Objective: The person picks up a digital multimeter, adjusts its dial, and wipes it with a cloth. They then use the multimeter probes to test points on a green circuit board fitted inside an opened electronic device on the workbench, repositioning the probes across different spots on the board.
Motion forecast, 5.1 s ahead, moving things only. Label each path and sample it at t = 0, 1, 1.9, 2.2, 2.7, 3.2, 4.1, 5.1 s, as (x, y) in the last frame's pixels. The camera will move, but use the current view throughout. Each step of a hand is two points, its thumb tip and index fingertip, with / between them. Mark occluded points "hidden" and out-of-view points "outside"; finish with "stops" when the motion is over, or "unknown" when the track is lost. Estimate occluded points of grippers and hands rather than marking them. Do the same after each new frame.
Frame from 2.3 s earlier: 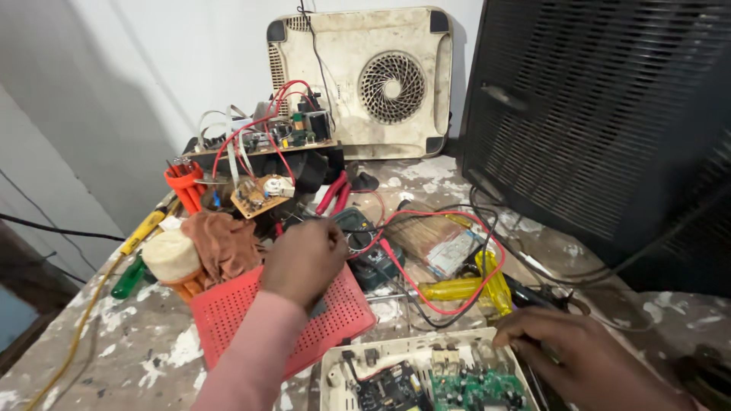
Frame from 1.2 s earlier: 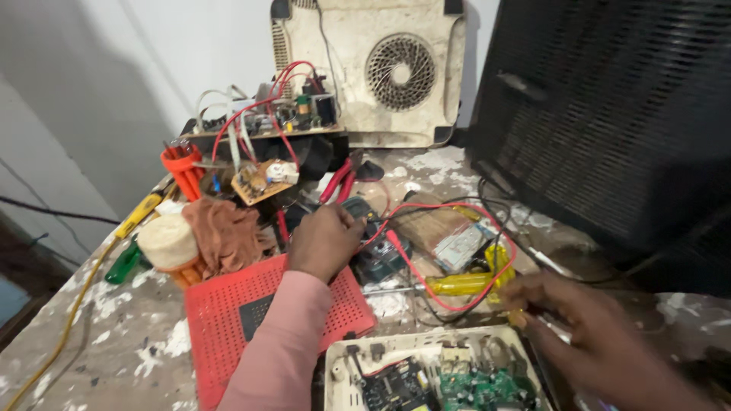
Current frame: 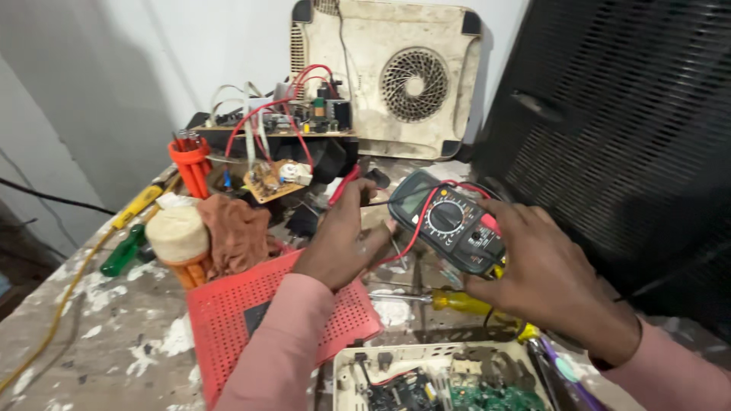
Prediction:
dark green digital multimeter: (448, 221) (458, 217) (428, 261) (432, 266) (435, 267) (440, 265) (431, 253) (434, 255)
left hand: (393, 225)/(369, 184) (389, 221)/(392, 170) (352, 184)/(415, 186) (360, 184)/(417, 189) (366, 179)/(422, 193) (392, 184)/(443, 199) (384, 181)/(432, 192) (381, 176)/(436, 190)
right hand: (462, 280)/(479, 193) (474, 284)/(502, 195) (441, 340)/(471, 241) (442, 346)/(472, 247) (444, 339)/(471, 244) (452, 286)/(471, 282) (447, 268)/(465, 274) (448, 277)/(465, 273)

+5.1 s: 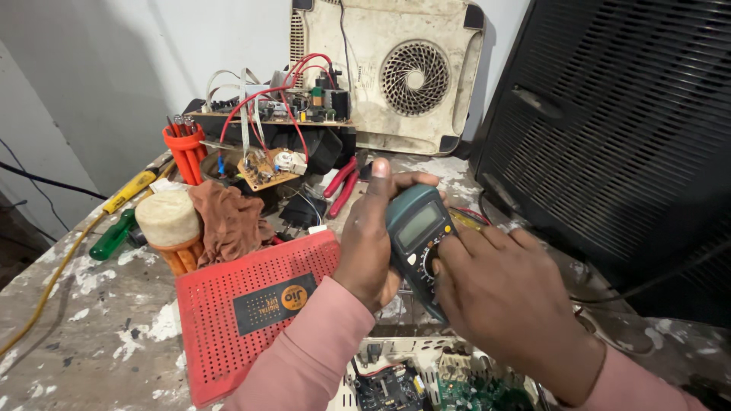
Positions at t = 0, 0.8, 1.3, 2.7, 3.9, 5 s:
dark green digital multimeter: (424, 245) (422, 247) (424, 253) (424, 257) (440, 237) (386, 200)
orange-brown cloth: (228, 220) (228, 220) (228, 220) (228, 220) (228, 220) (219, 209)
left hand: (373, 163)/(428, 181) (363, 162)/(422, 178) (349, 160)/(419, 179) (347, 158)/(425, 181) (460, 236)/(468, 181) (390, 173)/(404, 180)
right hand: (437, 268)/(454, 265) (441, 269)/(463, 263) (449, 296)/(471, 245) (450, 291)/(470, 250) (488, 254)/(470, 223) (233, 260)/(255, 222)

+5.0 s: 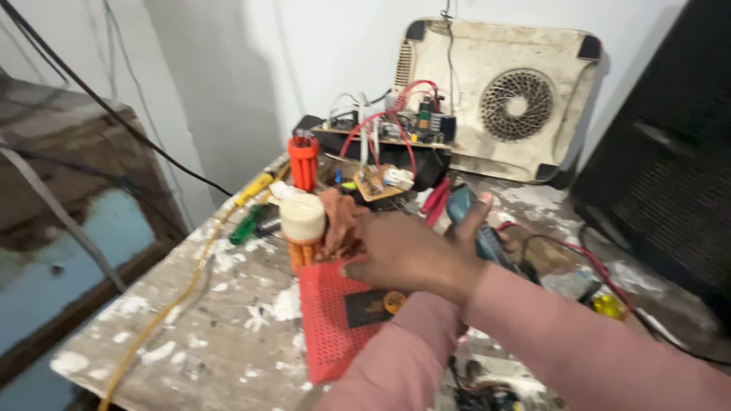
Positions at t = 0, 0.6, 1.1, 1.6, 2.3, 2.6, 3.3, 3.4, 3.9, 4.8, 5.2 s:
dark green digital multimeter: (480, 231) (492, 275) (500, 255) (492, 256) (503, 204) (511, 209) (518, 211) (513, 259) (497, 245) (490, 246) (494, 250)
orange-brown cloth: (340, 223) (374, 142) (609, 121) outside (528, 298) (531, 308) (562, 287) (574, 283) (650, 285) (584, 300) (610, 306)
left hand: (489, 206)/(499, 213) (480, 201)/(503, 213) (488, 206)/(516, 220) (474, 212)/(516, 200) (534, 239)/(576, 241) (530, 236)/(570, 240) (500, 217)/(542, 217) (497, 215)/(541, 211) (432, 192)/(510, 200) (423, 192)/(495, 186) (428, 190)/(506, 191)
right hand: (347, 269)/(365, 237) (421, 109)/(417, 110) (644, 32)/(641, 36) (713, 187)/(706, 183) (525, 312)/(517, 303) (532, 319)/(522, 307) (560, 304)/(547, 284) (566, 284)/(554, 264) (617, 233)/(608, 210) (578, 294)/(558, 263) (567, 283)/(542, 262)

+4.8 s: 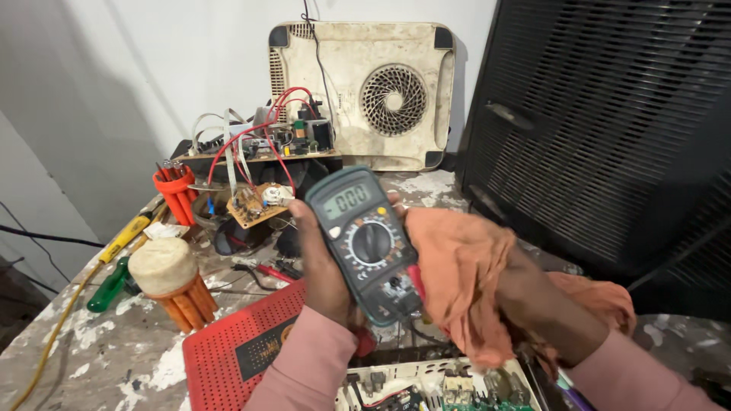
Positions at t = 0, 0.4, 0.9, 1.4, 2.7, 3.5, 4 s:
dark green digital multimeter: (370, 244) (373, 248) (384, 255) (383, 255) (376, 245) (367, 243) (370, 251)
orange-brown cloth: (466, 274) (484, 276) (474, 239) (447, 247) (517, 298) (673, 165) (545, 132)
left hand: (287, 205)/(366, 182) (290, 202)/(375, 185) (307, 201)/(394, 191) (322, 195)/(389, 192) (305, 191)/(380, 185) (297, 191)/(369, 183) (298, 190)/(387, 189)
right hand: (466, 267)/(447, 242) (453, 261)/(431, 244) (461, 251)/(455, 212) (462, 271)/(436, 257) (523, 341)/(495, 251) (607, 179)/(604, 152) (580, 101)/(559, 85)

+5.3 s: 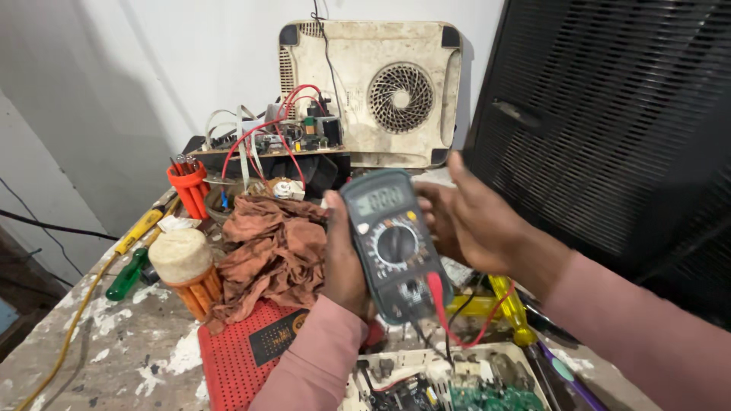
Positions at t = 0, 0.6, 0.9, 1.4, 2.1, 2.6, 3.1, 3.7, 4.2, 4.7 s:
dark green digital multimeter: (396, 245) (372, 219) (366, 221) (404, 254) (400, 278) (400, 291) (399, 297) (378, 270) (355, 244) (344, 231)
left hand: (323, 193)/(400, 184) (296, 199)/(351, 174) (290, 195)/(355, 167) (352, 202)/(382, 204) (358, 218)/(381, 230) (352, 214)/(377, 228) (371, 237)/(383, 247) (344, 212)/(358, 222) (309, 195)/(333, 208) (294, 189)/(325, 194)
right hand: (451, 151)/(391, 200) (476, 358)/(463, 297) (474, 340)/(474, 333) (524, 281)/(513, 268) (519, 336)/(501, 322) (524, 359)/(487, 330) (471, 266)/(444, 249) (437, 293)/(399, 264) (420, 272)/(406, 262) (451, 198)/(439, 187)

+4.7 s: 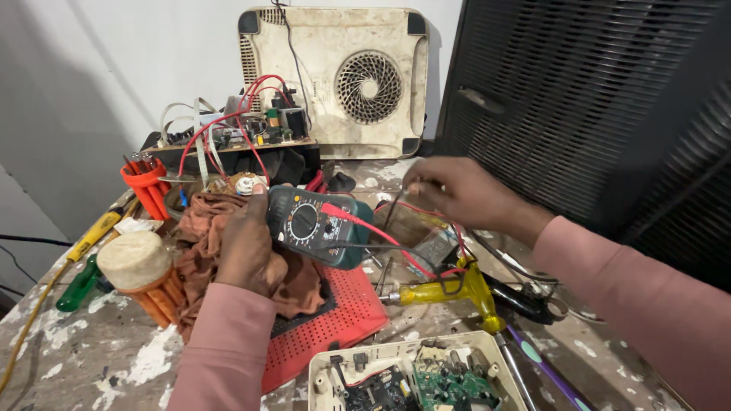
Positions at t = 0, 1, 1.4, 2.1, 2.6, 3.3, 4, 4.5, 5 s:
dark green digital multimeter: (314, 225) (318, 222) (328, 229) (354, 261) (355, 268) (316, 259) stops
red test probe with lead: hidden hidden hidden (441, 148) (465, 170) (416, 225) (349, 204) (358, 206) (394, 257)
black test probe with lead: hidden hidden hidden (451, 196) (456, 219) (408, 241) (365, 208) (471, 215) (510, 316)
left hand: (259, 184)/(293, 188) (259, 182)/(290, 184) (272, 185)/(303, 190) (311, 216)/(323, 230) (322, 221)/(319, 224) (419, 244)/(425, 238) (376, 201)/(388, 221) (366, 205)/(374, 211) (404, 267)/(413, 273)
right hand: (419, 187)/(406, 176) (363, 257)/(374, 247) (397, 163)/(394, 154) (527, 137)/(523, 141) (558, 196)/(545, 190) (491, 213)/(475, 209) (396, 292)/(402, 254) (463, 251)/(457, 246) (515, 325)/(504, 313)

